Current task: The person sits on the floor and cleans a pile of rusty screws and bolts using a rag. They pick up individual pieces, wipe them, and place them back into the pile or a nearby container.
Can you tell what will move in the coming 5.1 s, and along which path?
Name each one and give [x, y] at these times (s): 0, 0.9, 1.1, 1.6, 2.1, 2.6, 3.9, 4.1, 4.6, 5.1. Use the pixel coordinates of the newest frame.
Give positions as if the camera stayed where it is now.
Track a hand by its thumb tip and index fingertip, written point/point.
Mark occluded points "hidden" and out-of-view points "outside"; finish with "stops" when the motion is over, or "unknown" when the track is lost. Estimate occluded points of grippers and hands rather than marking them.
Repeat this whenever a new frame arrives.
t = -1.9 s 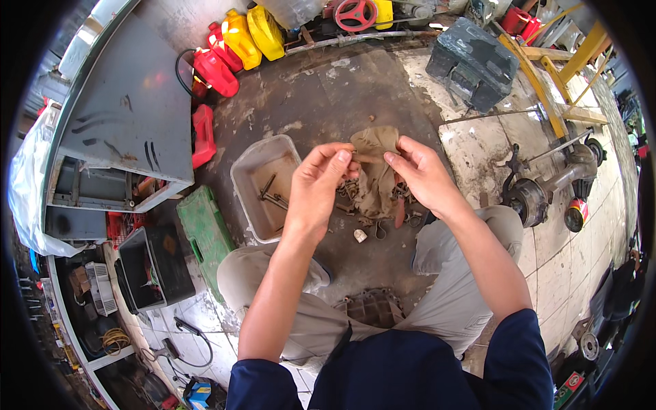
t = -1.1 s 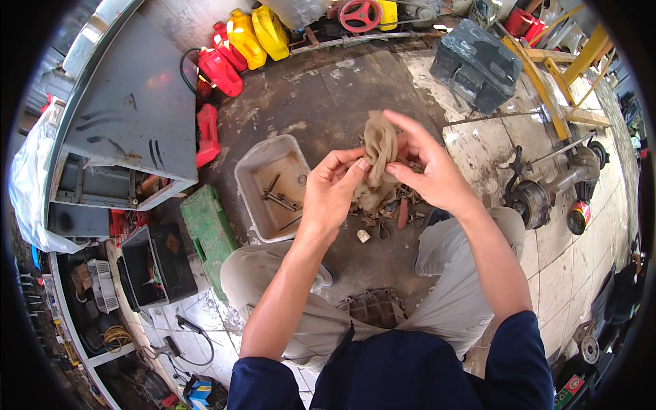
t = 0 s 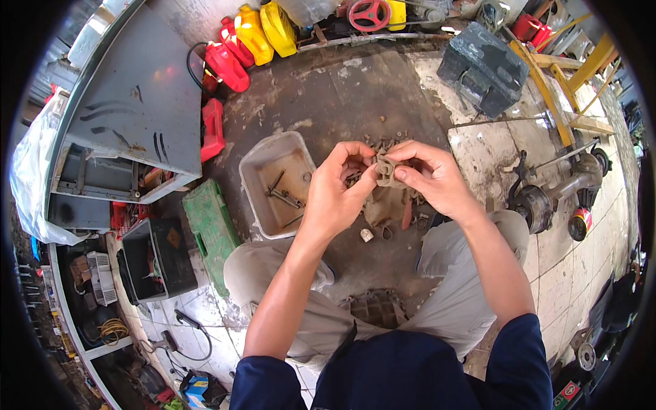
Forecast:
left hand: [375, 168]/[369, 154] [376, 170]/[371, 153] [374, 171]/[370, 156] [374, 167]/[371, 153] [373, 171]/[368, 160] [375, 169]/[380, 156] [378, 179]/[368, 175] [380, 179]/[372, 164] [376, 174]/[373, 159] [378, 174]/[368, 166]
right hand: [397, 171]/[385, 154] [395, 176]/[385, 153] [393, 179]/[383, 156] [391, 175]/[387, 154] [390, 180]/[391, 161] [396, 173]/[394, 165] [392, 177]/[387, 160] [393, 173]/[390, 161] [391, 175]/[388, 155] [390, 182]/[384, 162]

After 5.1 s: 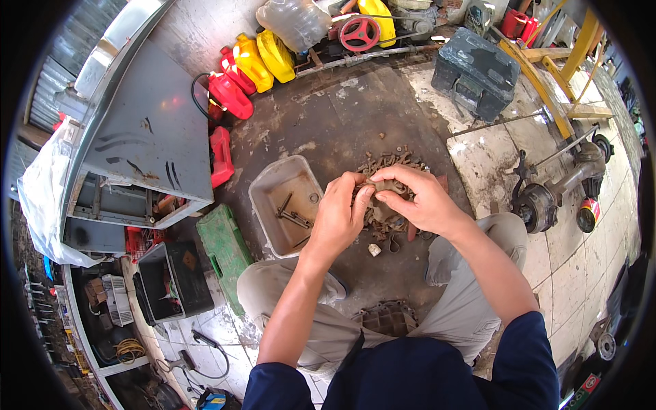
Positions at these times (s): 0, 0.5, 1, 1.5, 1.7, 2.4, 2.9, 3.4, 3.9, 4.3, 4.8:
right hand: [382, 196]/[376, 179] [388, 180]/[383, 172] [390, 181]/[383, 176] [387, 188]/[378, 180] [391, 180]/[383, 172] [385, 189]/[377, 181] [392, 181]/[385, 172] [387, 189]/[381, 179] stops

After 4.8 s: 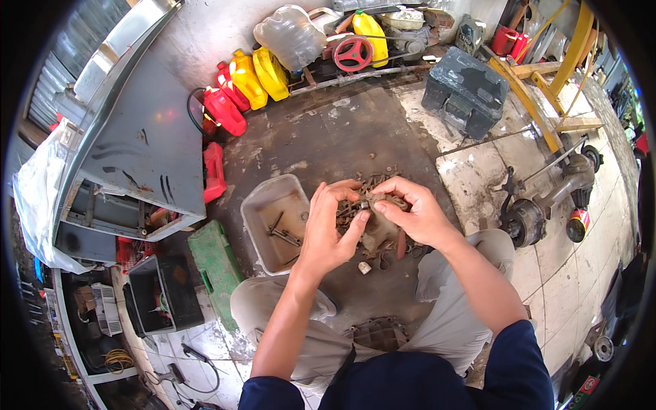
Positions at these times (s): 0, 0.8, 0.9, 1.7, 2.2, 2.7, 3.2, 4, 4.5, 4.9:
right hand: [378, 208]/[372, 198] [372, 216]/[366, 206] [371, 219]/[365, 206] [371, 220]/[365, 209] [374, 217]/[369, 208] [375, 213]/[369, 205] stops

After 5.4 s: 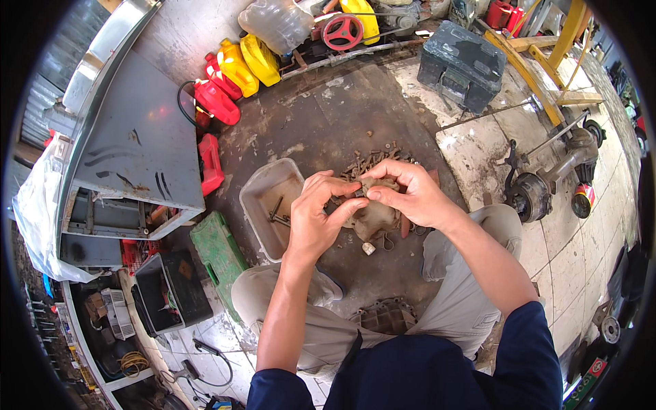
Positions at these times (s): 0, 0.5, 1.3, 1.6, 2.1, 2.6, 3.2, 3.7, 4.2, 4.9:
right hand: [369, 194]/[362, 185] [371, 188]/[363, 181] [369, 188]/[363, 179] [376, 187]/[368, 181] [378, 193]/[374, 182] [372, 185]/[367, 175] [379, 187]/[372, 182] [377, 180]/[368, 179] [372, 184]/[368, 182] [367, 199]/[361, 183]

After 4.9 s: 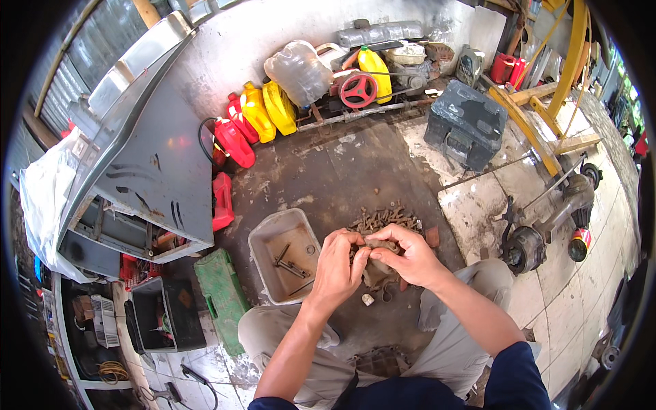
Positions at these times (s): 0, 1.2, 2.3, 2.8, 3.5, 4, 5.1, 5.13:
dirty brown rag: [378, 266] [374, 266] [384, 254] [399, 234] [424, 209] [427, 198] [396, 226] [394, 227]
left hand: [367, 250]/[359, 241] [366, 254]/[358, 243] [342, 254]/[341, 244] [327, 234]/[326, 228] [340, 268]/[338, 259] [377, 271]/[375, 258] [358, 230]/[352, 221] [360, 235]/[355, 226]
right hand: [373, 254]/[369, 240] [375, 254]/[369, 241] [393, 232]/[388, 219] [403, 212]/[402, 203] [452, 176]/[453, 163] [445, 175]/[447, 162] [409, 209]/[396, 198] [409, 209]/[396, 199]

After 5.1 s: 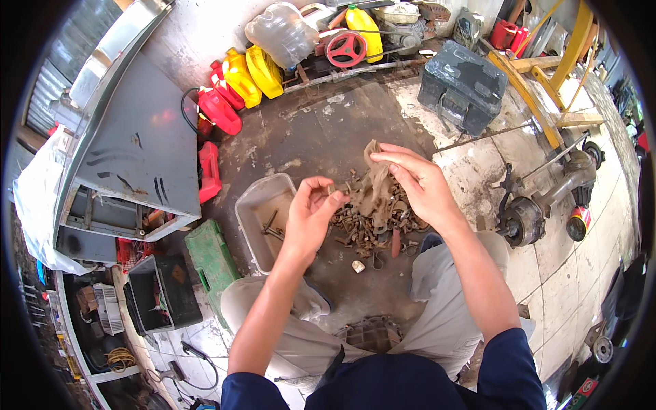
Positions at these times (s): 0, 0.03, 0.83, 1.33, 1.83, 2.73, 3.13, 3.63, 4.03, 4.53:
dirty brown rag: [376, 188] [374, 189] [351, 204] [362, 220] [362, 220] [356, 219] [359, 222] stops
short rusty bolt: [340, 189] [338, 193] [334, 199] [346, 204] [349, 202] [341, 204] [345, 206] [345, 207] [346, 208] hidden
left hand: [335, 192]/[329, 182] [337, 199]/[331, 189] [340, 206]/[331, 190] [345, 209]/[341, 200] [348, 209]/[347, 202] [345, 211]/[336, 198] [347, 217]/[339, 203] [345, 214]/[343, 219] [339, 218]/[340, 203] [342, 219]/[337, 205]
right hand: [391, 169]/[376, 156] [391, 169]/[376, 157] [378, 184]/[354, 174] [369, 210]/[352, 197] [371, 212]/[359, 195] [366, 206]/[358, 191] [367, 207]/[358, 194] [363, 219]/[355, 204] stops

